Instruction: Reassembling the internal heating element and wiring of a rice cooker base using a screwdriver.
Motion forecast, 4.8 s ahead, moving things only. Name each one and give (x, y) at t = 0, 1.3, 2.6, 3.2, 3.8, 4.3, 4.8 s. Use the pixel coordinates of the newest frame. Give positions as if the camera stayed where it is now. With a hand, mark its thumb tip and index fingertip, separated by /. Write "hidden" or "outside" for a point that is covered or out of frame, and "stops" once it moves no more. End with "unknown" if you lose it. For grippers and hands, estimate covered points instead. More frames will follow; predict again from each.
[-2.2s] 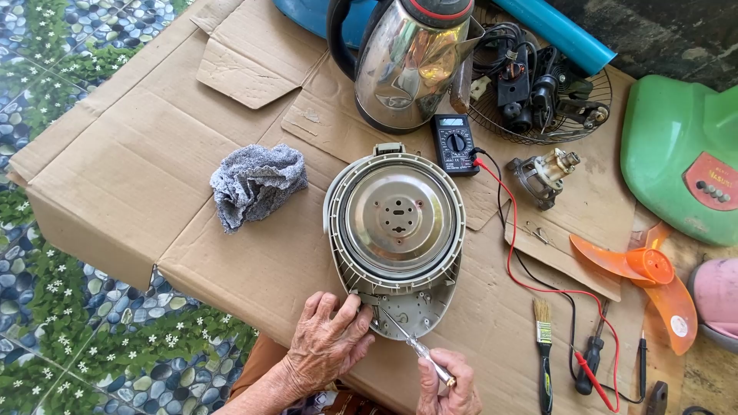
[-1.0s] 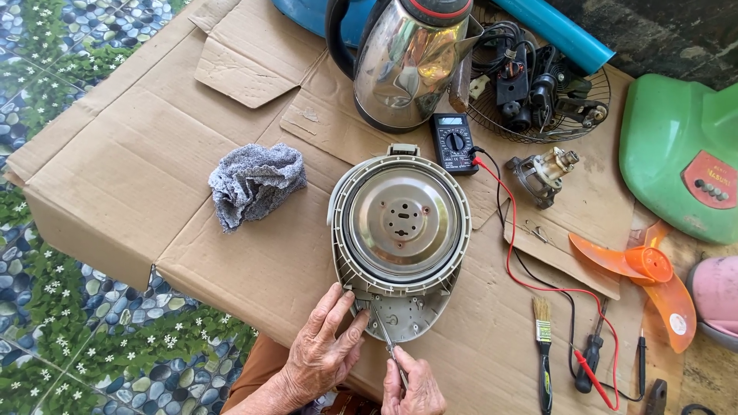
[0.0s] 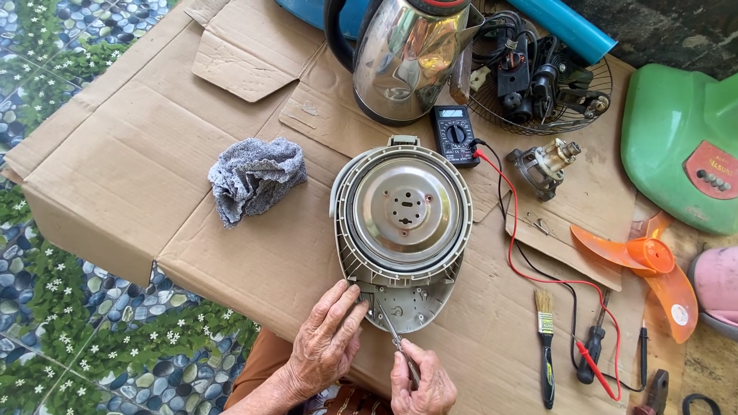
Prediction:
clear-handled screwdriver with brass cap: (399, 344) (412, 337) (403, 343) (415, 343) stops
left hand: (356, 328)/(367, 302) (351, 304)/(344, 270) (354, 284)/(347, 264) (361, 285)/(351, 264) stops
right hand: (401, 354)/(404, 345) (413, 350)/(421, 341) (404, 352)/(408, 343) (419, 357)/(423, 348) (420, 359)/(425, 350) (418, 354)/(423, 345) (424, 360)/(426, 351)

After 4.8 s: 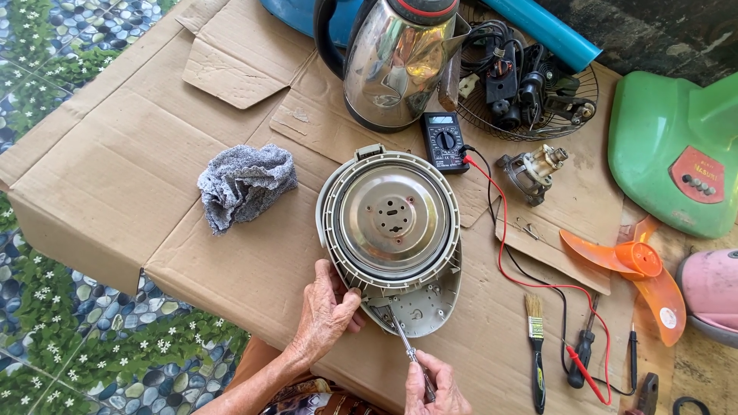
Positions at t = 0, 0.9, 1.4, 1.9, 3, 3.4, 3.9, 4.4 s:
clear-handled screwdriver with brass cap: (412, 354) (402, 351) (409, 353) (416, 352) (415, 350) (399, 343) (435, 342) (442, 345)
left hand: (353, 294)/(342, 274) (352, 297)/(342, 278) (354, 296)/(342, 276) (354, 294)/(342, 276) (354, 295)/(341, 279) (354, 295)/(340, 280) (357, 289)/(342, 269) (376, 336)/(383, 322)
right hand: (417, 367)/(419, 359) (405, 362)/(408, 354) (413, 364)/(417, 358) (422, 367)/(424, 358) (418, 364)/(423, 353) (402, 355)/(399, 339) (433, 356)/(444, 342) (444, 367)/(450, 346)

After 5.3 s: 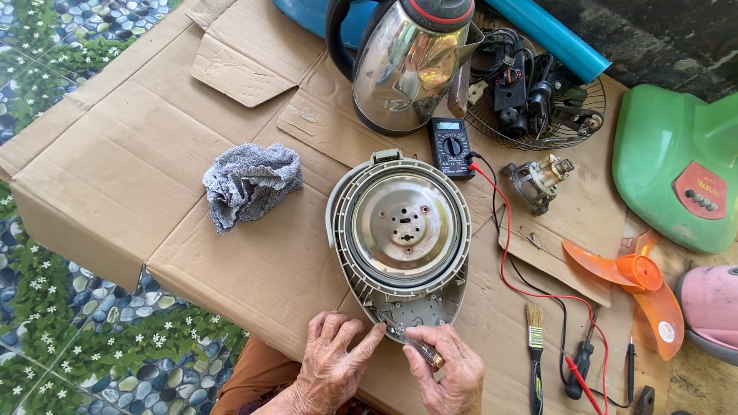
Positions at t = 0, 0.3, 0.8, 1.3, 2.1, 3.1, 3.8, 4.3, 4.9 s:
clear-handled screwdriver with brass cap: (412, 339) (411, 330) (415, 325) (412, 322) (400, 307) (392, 302) (386, 301) (386, 300) (393, 324)
left hand: (369, 350)/(384, 325) (364, 350)/(384, 323) (363, 351)/(382, 325) (363, 350)/(382, 326) (359, 336)/(373, 317) (378, 312)/(385, 297) (380, 309)/(387, 294) (384, 313)/(390, 292) (393, 328)/(392, 312)
right hand: (406, 352)/(409, 333) (409, 341)/(413, 324) (402, 332)/(410, 318) (397, 326)/(405, 313) (389, 314)/(389, 300) (375, 311)/(384, 295) (376, 303)/(387, 294) (373, 309)/(382, 291) (378, 336)/(399, 324)

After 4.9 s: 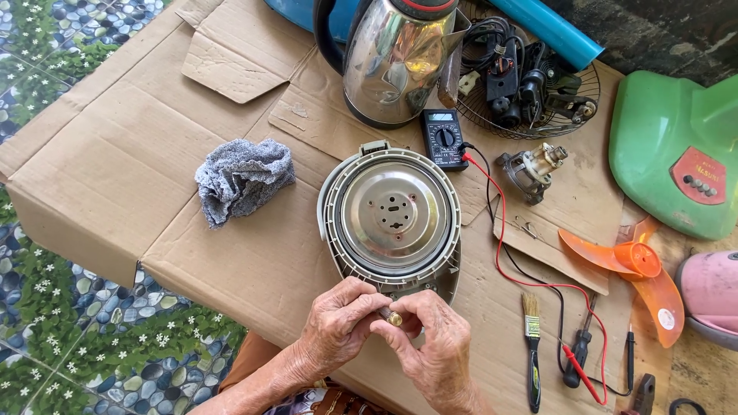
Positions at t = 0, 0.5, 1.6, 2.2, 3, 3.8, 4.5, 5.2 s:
clear-handled screwdriver with brass cap: (387, 314) (392, 308) (401, 291) (401, 290) (384, 282) (382, 285) (373, 291) (379, 286)
left hand: (389, 317)/(387, 302) (387, 309)/(388, 297) (348, 279)/(326, 243) (349, 279)/(327, 242) (347, 282)/(327, 245) (373, 295)/(379, 277) (380, 299)/(375, 286) (378, 301)/(382, 282)
right hand: (373, 325)/(392, 313) (372, 314)/(390, 301) (381, 296)/(390, 284) (381, 295)/(391, 285) (372, 289)/(375, 276) (371, 296)/(372, 282) (370, 300)/(370, 283) (371, 300)/(374, 278)

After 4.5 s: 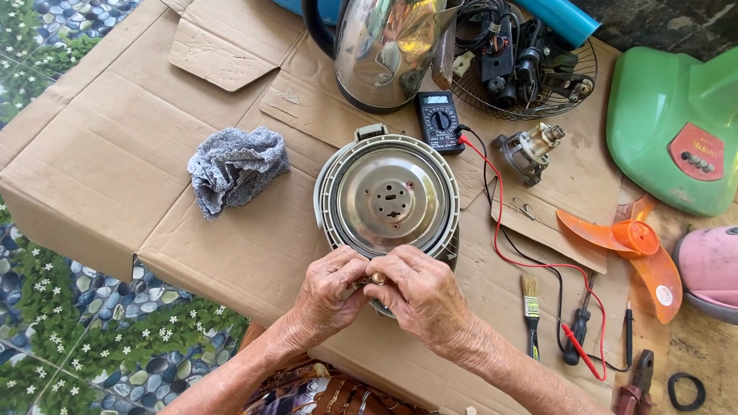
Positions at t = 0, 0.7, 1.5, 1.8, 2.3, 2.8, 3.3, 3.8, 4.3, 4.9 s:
clear-handled screwdriver with brass cap: (374, 279) (379, 274) (393, 281) (383, 283) (385, 279) (385, 279) (381, 280) (382, 283) (374, 289) (377, 291)
left hand: (381, 286)/(375, 274) (378, 289)/(382, 269) (348, 295)/(354, 291) (348, 300)/(354, 291) (348, 297)/(354, 291) (348, 297)/(354, 291) (370, 298)/(367, 268) (376, 291)/(377, 280) (381, 292)/(379, 279) (391, 297)/(383, 282)
right hand: (371, 288)/(370, 271) (372, 287)/(374, 265) (387, 290)/(385, 271) (379, 294)/(375, 275) (379, 288)/(378, 272) (380, 289)/(378, 273) (378, 292)/(371, 275) (364, 300)/(374, 268) (366, 295)/(367, 276) (364, 300)/(376, 284)

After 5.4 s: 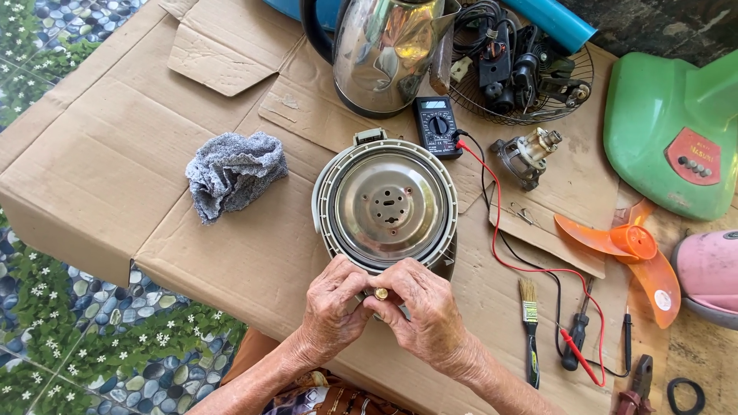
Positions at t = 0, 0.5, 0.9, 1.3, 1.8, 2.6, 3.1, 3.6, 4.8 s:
clear-handled screwdriver with brass cap: (377, 293) (377, 291) (378, 293) (378, 284) (379, 285) (381, 277) (374, 276) (374, 274) (382, 277)
left hand: (389, 298)/(377, 287) (380, 299)/(376, 289) (380, 297)/(377, 287) (384, 288)/(372, 282) (390, 290)/(374, 284) (382, 285)/(375, 276) (382, 290)/(380, 270) (385, 278)/(374, 272) (342, 306)/(351, 287)
right hand: (370, 303)/(373, 286) (368, 302)/(372, 284) (372, 301)/(372, 289) (372, 296)/(369, 276) (374, 292)/(375, 277) (371, 291)/(372, 265) (378, 285)/(367, 270) (365, 280)/(370, 266) (374, 285)/(374, 268)

